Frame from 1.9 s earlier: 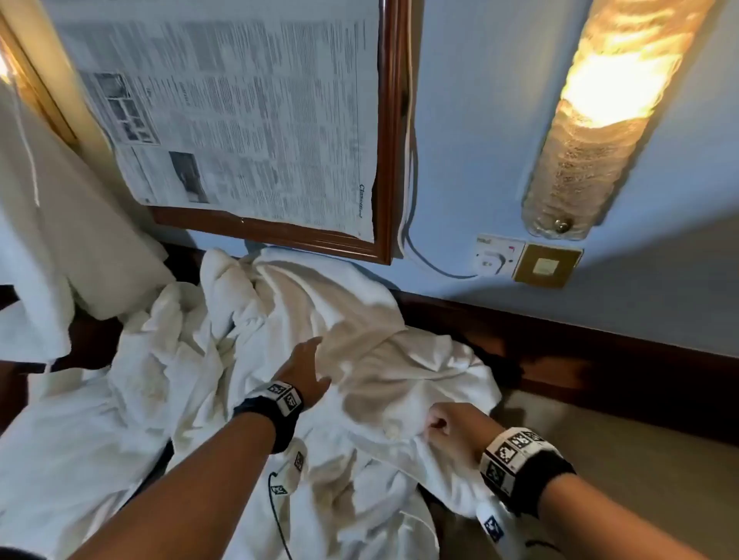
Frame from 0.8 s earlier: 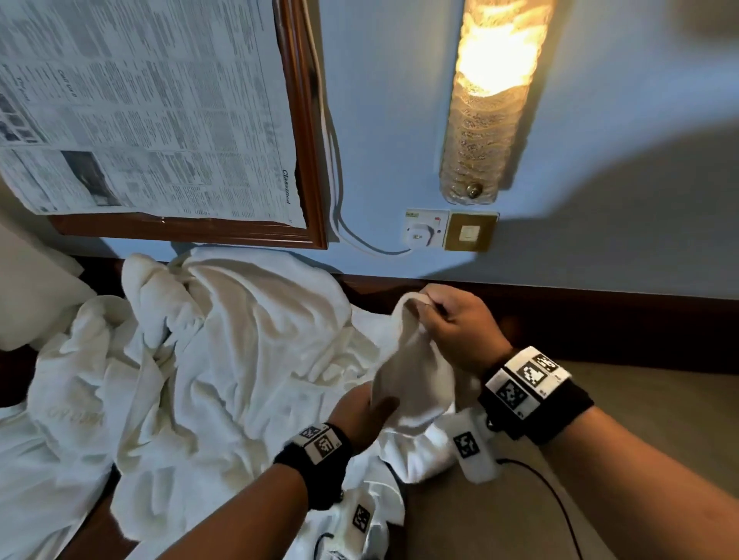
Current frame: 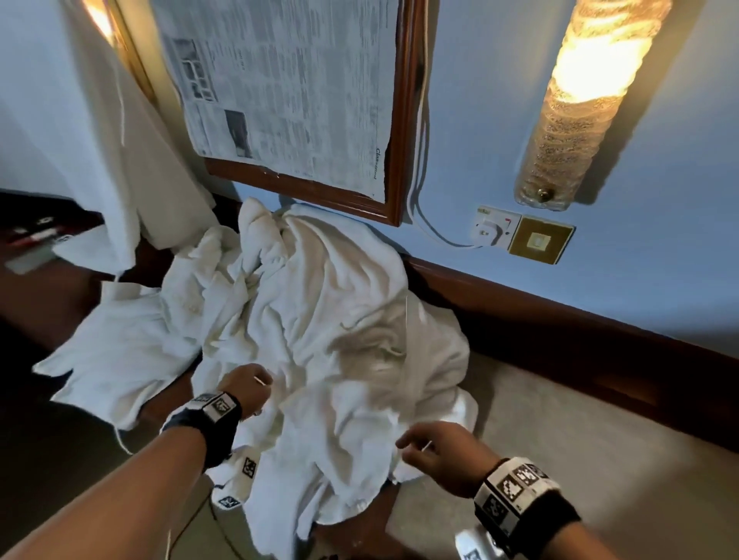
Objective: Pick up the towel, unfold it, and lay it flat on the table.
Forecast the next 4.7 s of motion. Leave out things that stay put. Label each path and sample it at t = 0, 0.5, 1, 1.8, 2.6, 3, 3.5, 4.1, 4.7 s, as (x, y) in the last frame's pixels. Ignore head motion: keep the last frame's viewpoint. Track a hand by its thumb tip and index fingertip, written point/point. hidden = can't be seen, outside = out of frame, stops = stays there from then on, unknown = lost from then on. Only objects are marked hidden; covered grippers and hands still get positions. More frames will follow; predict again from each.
white towel: (248, 271) (256, 270) (261, 264) (304, 274) (259, 321) (281, 316) (266, 319) (348, 274) hidden
left hand: (265, 392)/(272, 388) (233, 289)/(226, 282) (239, 265)/(226, 268) (261, 264)/(271, 229) (275, 294)/(288, 236) (246, 270)/(252, 227) (259, 198)/(263, 209) (242, 147)/(239, 164) unknown
right hand: (400, 450)/(395, 445) (314, 316)/(312, 315) (287, 292)/(286, 293) (325, 192)/(322, 203) (237, 282)/(263, 272) (297, 261)/(320, 262) (258, 249)/(275, 244) (628, 31)/(592, 95) unknown

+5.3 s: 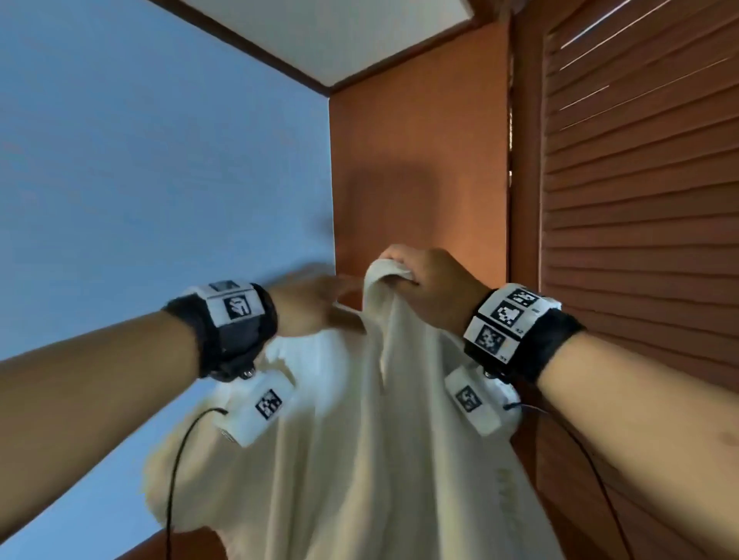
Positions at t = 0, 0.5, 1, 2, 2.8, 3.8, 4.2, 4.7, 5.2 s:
white towel: (369, 445) (360, 386) (302, 463) (350, 501) (321, 495) (365, 493) (363, 479) (365, 470) (359, 478)
left hand: (375, 321)/(378, 295) (299, 276)/(278, 286) (254, 304)/(239, 311) (131, 352)/(143, 352) (278, 342)/(292, 308) (295, 318)/(303, 310) (305, 317)/(300, 316) (318, 321)/(313, 317) (327, 325)/(309, 326)
right hand: (384, 273)/(379, 275) (402, 303)/(404, 298) (344, 268)/(343, 265) (334, 342)/(340, 346) (328, 341)/(306, 314) (324, 312)/(321, 315) (337, 310)/(333, 308) (344, 315)/(340, 317) (334, 346)/(340, 328)

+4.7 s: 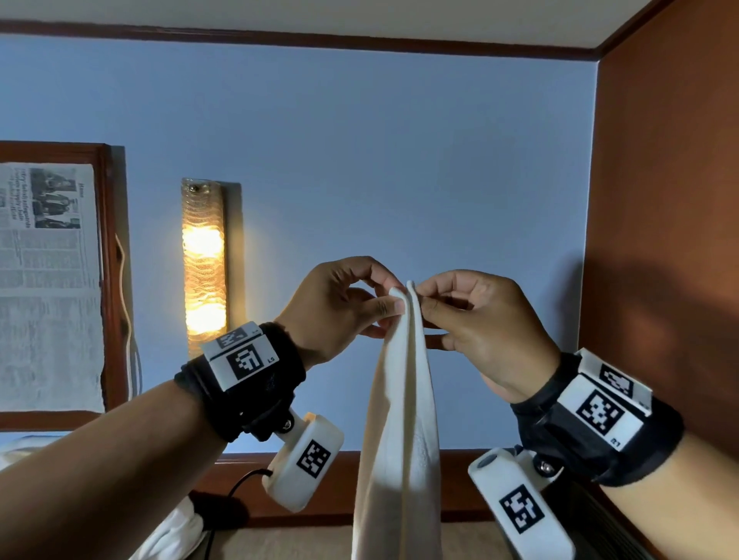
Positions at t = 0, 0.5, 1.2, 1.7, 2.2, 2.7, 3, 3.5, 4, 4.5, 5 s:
white towel: (400, 439) (396, 444) (341, 496) (351, 548) outside (357, 559) outside outside (319, 548) outside outside
left hand: (398, 302)/(394, 297) (407, 307)/(389, 304) (304, 250)/(306, 256) (217, 294)/(220, 292) (386, 448)/(360, 445) (346, 411)/(318, 418) (317, 417)/(298, 422) (139, 442)/(127, 437) (197, 354)/(197, 368) (205, 380)/(204, 389) outside
right hand: (412, 300)/(417, 302) (413, 328)/(420, 313) (397, 462)/(438, 471) (465, 503)/(502, 502) (371, 394)/(423, 400) (448, 457)/(489, 446) (437, 421)/(472, 429) (470, 433)/(480, 429) (436, 356)/(451, 370) (429, 397)/(442, 399) (483, 551)/outside

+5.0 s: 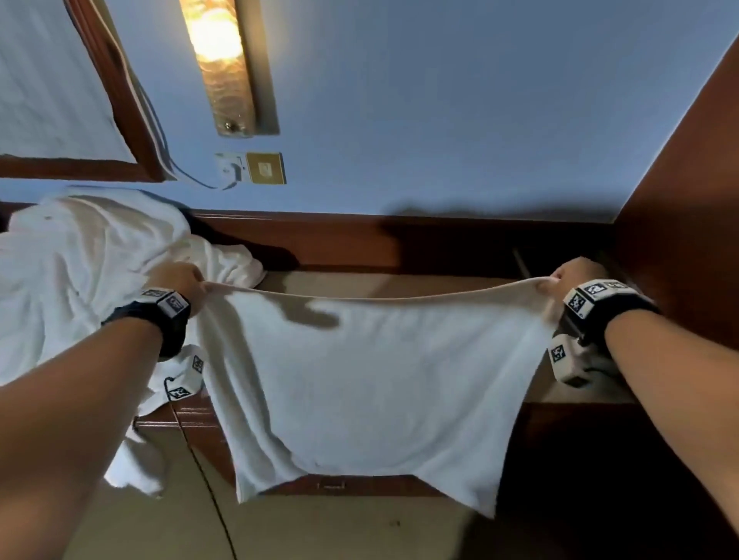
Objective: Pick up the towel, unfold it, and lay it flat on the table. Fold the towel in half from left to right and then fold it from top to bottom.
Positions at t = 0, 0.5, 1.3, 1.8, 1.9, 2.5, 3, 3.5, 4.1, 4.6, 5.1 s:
white towel: (369, 387) (406, 336) (408, 295) (397, 318) (398, 321) (398, 337) (407, 340) (419, 344) (416, 345) (412, 339) (403, 340)
left hand: (215, 284)/(202, 290) (274, 219)/(271, 227) (306, 225)/(303, 229) (341, 271)/(335, 267) (352, 282)/(350, 279) (367, 357)/(373, 346) (392, 385)/(392, 379) (441, 403)/(432, 393) (399, 415)/(390, 395) (310, 398)/(293, 391) (285, 389)/(275, 395)
right hand: (538, 286)/(551, 298) (560, 223)/(553, 225) (504, 224)/(503, 229) (443, 288)/(444, 283) (439, 301)/(437, 295) (481, 395)/(477, 374) (542, 407)/(564, 407) (566, 429)/(571, 438) (520, 396)/(516, 390) (431, 376)/(426, 368) (405, 362)/(402, 356)

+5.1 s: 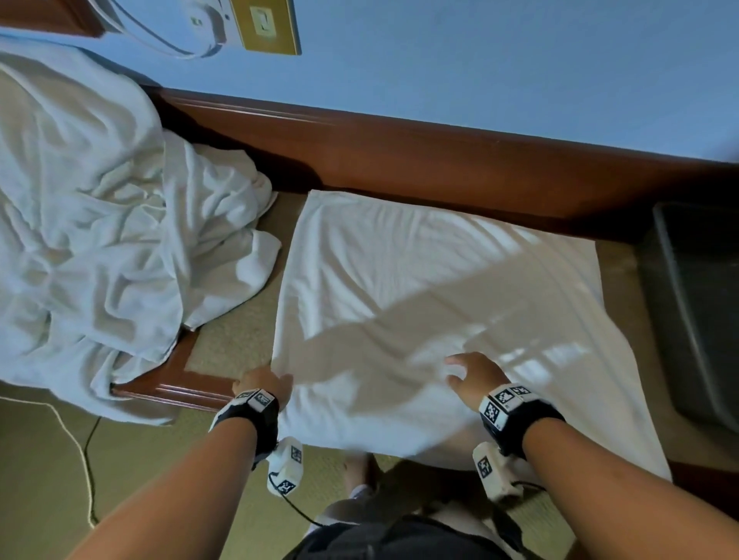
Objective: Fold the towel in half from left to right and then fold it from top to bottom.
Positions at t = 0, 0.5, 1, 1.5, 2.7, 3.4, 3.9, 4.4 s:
white towel: (450, 329) (435, 324) (452, 335) (503, 372) (502, 393) (501, 353) (484, 344) (475, 299)
left hand: (288, 376)/(277, 379) (258, 382)/(236, 389) (274, 377)/(265, 367) (481, 467)/(487, 452) (365, 518)/(357, 517) (377, 371)/(368, 366) (370, 282)/(363, 283) (407, 217)/(397, 229)
right hand: (450, 374)/(446, 357) (431, 371)/(428, 356) (441, 388)/(438, 363) (551, 471)/(540, 441) (480, 504)/(488, 502) (493, 403)/(485, 367) (461, 320)/(478, 291) (468, 237)/(497, 230)

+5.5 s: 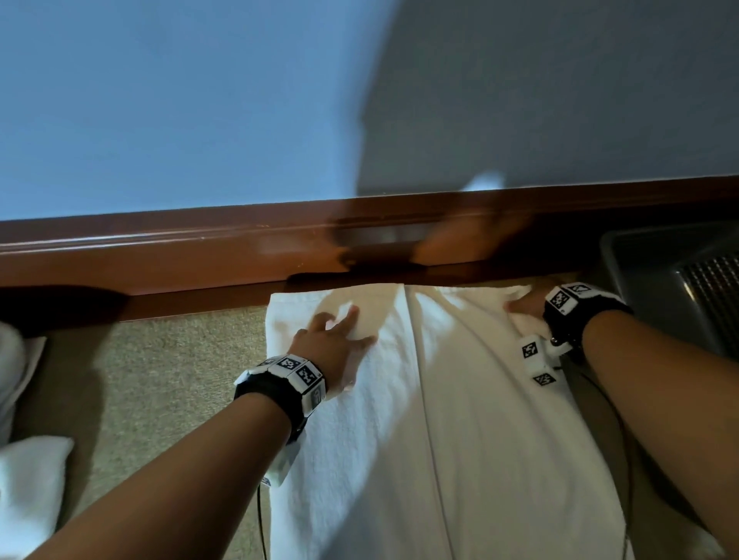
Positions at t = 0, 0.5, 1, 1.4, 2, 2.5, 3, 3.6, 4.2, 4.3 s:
white towel: (427, 421) (436, 441) (436, 499) (454, 526) outside outside outside (359, 460) (358, 439) (358, 446)
left hand: (350, 377)/(377, 334) (346, 403)/(367, 351) outside/(357, 492) outside outside outside outside (300, 413)/(301, 350) (291, 353)/(262, 307) (289, 370)/(261, 355)
right hand: (494, 298)/(529, 285) (526, 333)/(560, 330) outside outside outside outside outside/(435, 558) (400, 440)/(396, 383) (392, 354)/(405, 310) (397, 382)/(417, 332)

